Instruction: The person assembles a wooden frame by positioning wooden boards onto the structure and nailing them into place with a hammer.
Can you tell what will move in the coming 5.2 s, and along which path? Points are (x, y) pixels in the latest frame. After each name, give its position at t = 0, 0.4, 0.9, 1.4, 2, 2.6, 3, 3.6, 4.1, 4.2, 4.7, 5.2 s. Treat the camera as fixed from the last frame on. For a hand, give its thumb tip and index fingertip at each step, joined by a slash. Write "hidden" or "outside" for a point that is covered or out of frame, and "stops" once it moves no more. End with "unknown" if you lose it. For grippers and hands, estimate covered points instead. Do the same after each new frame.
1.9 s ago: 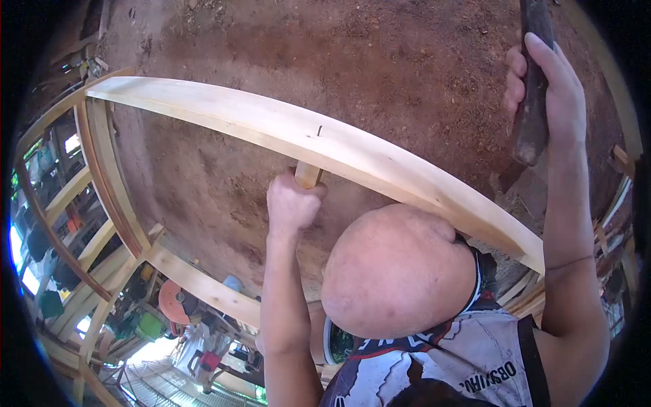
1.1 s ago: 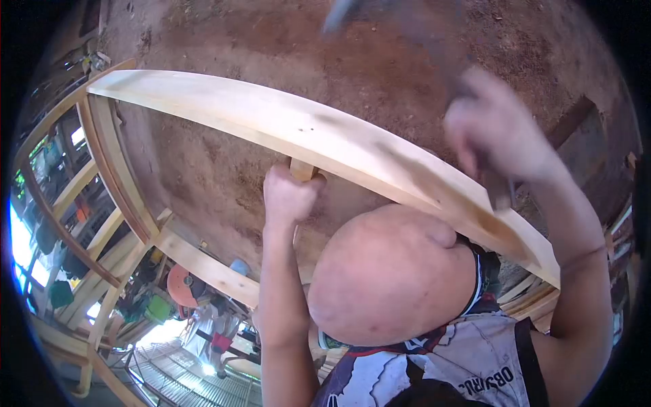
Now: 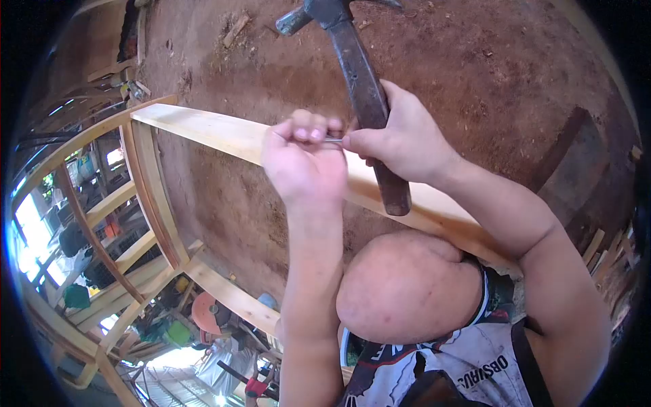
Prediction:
claw hammer with dark handle: (361, 86) (410, 94) (450, 108) (419, 134) (438, 94) (442, 108) (480, 89) (418, 132) (471, 92) (427, 124) (411, 136) (383, 187)
narrow wooden slat: (324, 244) (324, 244) (324, 244) (324, 244) (324, 244) (324, 244) (324, 244) (324, 249) (325, 253) (325, 253) (328, 252) (352, 239)
thin steel nail: (332, 140) (370, 105) (348, 153) (345, 159) hidden hidden (346, 160) (346, 160) (346, 160) (346, 160) (346, 160) hidden
left hand: (282, 120)/(285, 134) (357, 109)/(345, 121) (346, 150)/(336, 150) (345, 149)/(334, 149) (343, 149)/(337, 149) (346, 154)/(339, 152) (271, 157)/(272, 176) (349, 196)/(340, 184) (350, 203)/(343, 184) (353, 201)/(344, 182) (350, 200)/(342, 184) (285, 271)/(284, 278)
right hand: (348, 141)/(359, 111) (381, 113)/(393, 106) (457, 139)/(454, 126) (441, 169)/(441, 158) (437, 129)/(442, 132) (446, 140)/(449, 146) (464, 99)/(469, 108) (439, 139)/(445, 146) (453, 109)/(456, 120) (440, 143)/(444, 149) (428, 165)/(428, 159) (398, 196)/(403, 192)

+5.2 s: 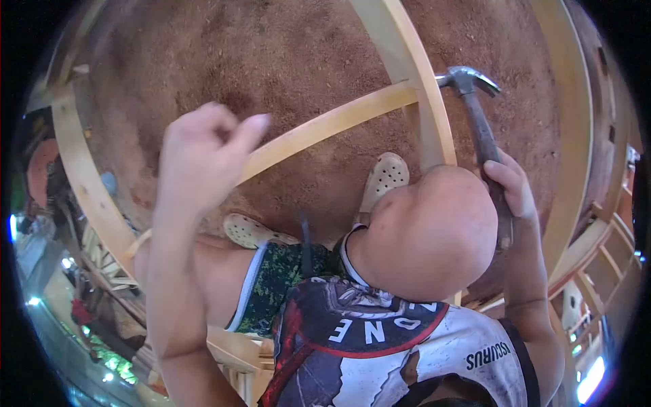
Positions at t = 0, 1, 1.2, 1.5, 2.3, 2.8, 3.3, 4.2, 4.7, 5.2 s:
claw hammer with dark handle: (481, 137) (165, 107) (123, 208) (94, 271) (72, 186) (75, 155) (72, 163) (112, 206) (150, 210) (153, 207)
narrow wooden slat: (270, 153) (270, 153) (270, 153) (270, 153) (270, 153) (270, 153) (222, 184) (231, 185) (222, 190) (211, 195)
left hand: (267, 126)/(245, 140) (219, 304)/(229, 297) (220, 317)/(229, 306) (194, 271)/(201, 260) (213, 282)/(221, 282) (148, 228)/(162, 239) (153, 232)/(164, 232) (161, 227)/(171, 226) stops
right hand: (502, 156)/(494, 155) (171, 130)/(173, 106) (136, 228)/(137, 211) (107, 285)/(105, 273) (78, 192)/(77, 183) (78, 158)/(77, 151) (76, 163)/(74, 158) (109, 203)/(114, 202) (153, 212)/(155, 209) (160, 214)/(162, 209)

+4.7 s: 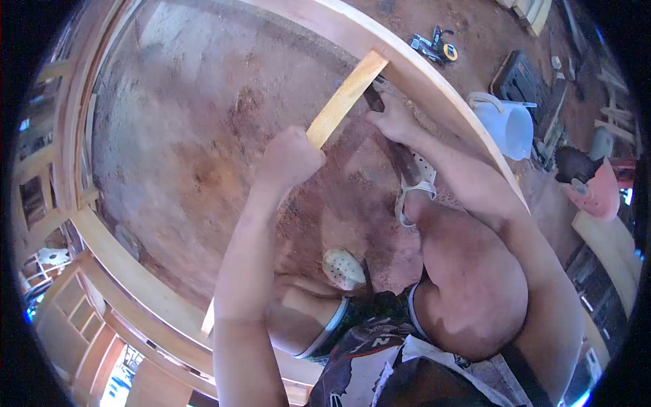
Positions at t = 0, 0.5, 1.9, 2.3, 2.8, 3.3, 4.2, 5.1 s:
claw hammer with dark handle: (378, 110) (370, 122) (379, 125) (382, 139) (410, 165) (399, 165) (452, 88) (495, 41)
narrow wooden slat: (277, 183) (279, 180) (289, 179) (282, 179) (316, 138) stops
thin steel nail: hidden hidden hidden hidden hidden (370, 156) (338, 111) (394, 39)
left hand: (311, 153)/(304, 147) (311, 154)/(304, 149) (312, 156)/(306, 151) (319, 152)/(303, 146) (316, 129)/(328, 119) (366, 146)/(377, 134) (330, 104)/(332, 100) (401, 29)/(393, 30)
right hand: (365, 118)/(373, 109) (349, 122)/(354, 121) (357, 124)/(367, 119) (360, 130)/(370, 127) (401, 156)/(397, 152) (378, 163)/(379, 159) (439, 76)/(430, 80) (502, 61)/(490, 54)

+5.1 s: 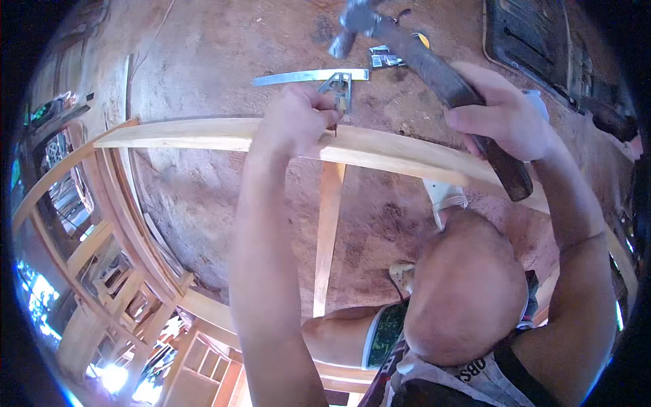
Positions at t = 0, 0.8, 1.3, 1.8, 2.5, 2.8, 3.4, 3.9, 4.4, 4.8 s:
claw hammer with dark handle: (437, 79) (441, 71) (429, 110) (450, 96) (417, 211) (405, 185) (378, 181) (378, 188) (396, 212) (394, 252)
narrow wooden slat: (327, 236) (327, 236) (327, 236) (327, 236) (321, 250) (321, 246) (322, 248) (322, 247) (325, 250) (325, 251)
left hand: (335, 113)/(330, 110) (340, 120)/(331, 119) (339, 121)/(331, 117) (337, 126)/(328, 120) (347, 220)/(328, 208) (337, 218)/(327, 207) (334, 221)/(328, 208) (338, 216)/(326, 206) (334, 220)/(329, 206) (335, 222)/(331, 208)
right hand: (452, 122)/(440, 101) (437, 88)/(436, 89) (438, 112)/(453, 119) (443, 108)/(451, 115) (433, 234)/(430, 216) (410, 201)/(406, 187) (377, 199)/(377, 186) (375, 205)/(378, 192) (384, 215)/(393, 218) (386, 244)/(393, 256)

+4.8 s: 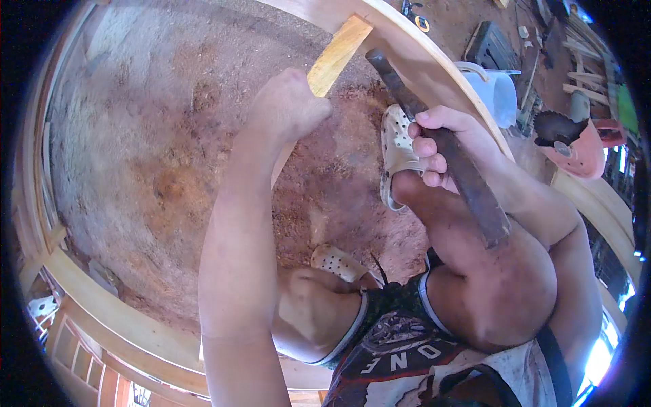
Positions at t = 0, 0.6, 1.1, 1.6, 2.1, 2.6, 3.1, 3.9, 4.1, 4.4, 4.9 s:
claw hammer with dark handle: (427, 127) (420, 123) (413, 124) (387, 118) (391, 116) (420, 128) (435, 129) (492, 14) (478, 15) (530, 18) (524, 15)
narrow wooden slat: (279, 153) (279, 150) (279, 151) (278, 154) (279, 153) (278, 156) (278, 156) (294, 126) (294, 128) stops
left hand: (314, 108)/(303, 101) (310, 106)/(300, 99) (309, 107)/(299, 101) (310, 106)/(300, 99) (311, 109)/(299, 102) (310, 109)/(298, 104) (315, 111)/(299, 104) (317, 111)/(294, 100) (315, 114)/(293, 101) (309, 117)/(293, 110) (314, 115)/(300, 108)
right hand: (418, 114)/(424, 134) (407, 109)/(412, 128) (397, 109)/(402, 127) (377, 110)/(372, 117) (380, 106)/(380, 117) (409, 123)/(415, 134) (432, 125)/(436, 146) (503, 31)/(501, 43) (489, 29)/(490, 42) (520, 5)/(510, 10) outside/(511, 11)

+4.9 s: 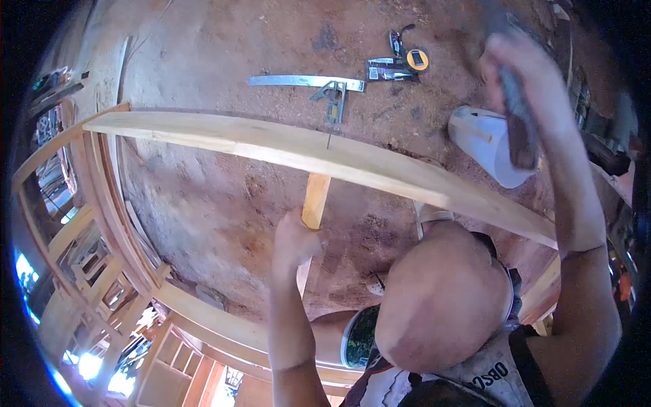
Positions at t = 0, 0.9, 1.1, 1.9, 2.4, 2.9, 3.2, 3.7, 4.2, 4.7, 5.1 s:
claw hammer with dark handle: (509, 71) (396, 151) (389, 163) (386, 188) (382, 177) (402, 189) (427, 160) (526, 68) (508, 70) (440, 100) (455, 81)
narrow wooden slat: (306, 252) (279, 275) (287, 274) (281, 289) (289, 280) (295, 277) (280, 285) (298, 258) (305, 251) (311, 246) (311, 246)
left hand: (318, 234)/(312, 221) (313, 222)/(311, 214) (321, 221)/(315, 213) (317, 220)/(310, 214) (314, 225)/(312, 212) (315, 225)/(314, 208) (316, 222)/(308, 212) (323, 215)/(308, 217) (323, 219)/(310, 219) (218, 202)/(216, 194) (136, 112)/(141, 98)
right hand: (485, 46)/(487, 70) (403, 178)/(402, 162) (398, 186)/(393, 166) (405, 228)/(403, 196) (408, 216)/(410, 195) (412, 219)/(419, 199) (433, 196)/(438, 184) (504, 45)/(497, 70) (483, 79)/(473, 83) (449, 122)/(442, 109) (450, 92)/(444, 98)

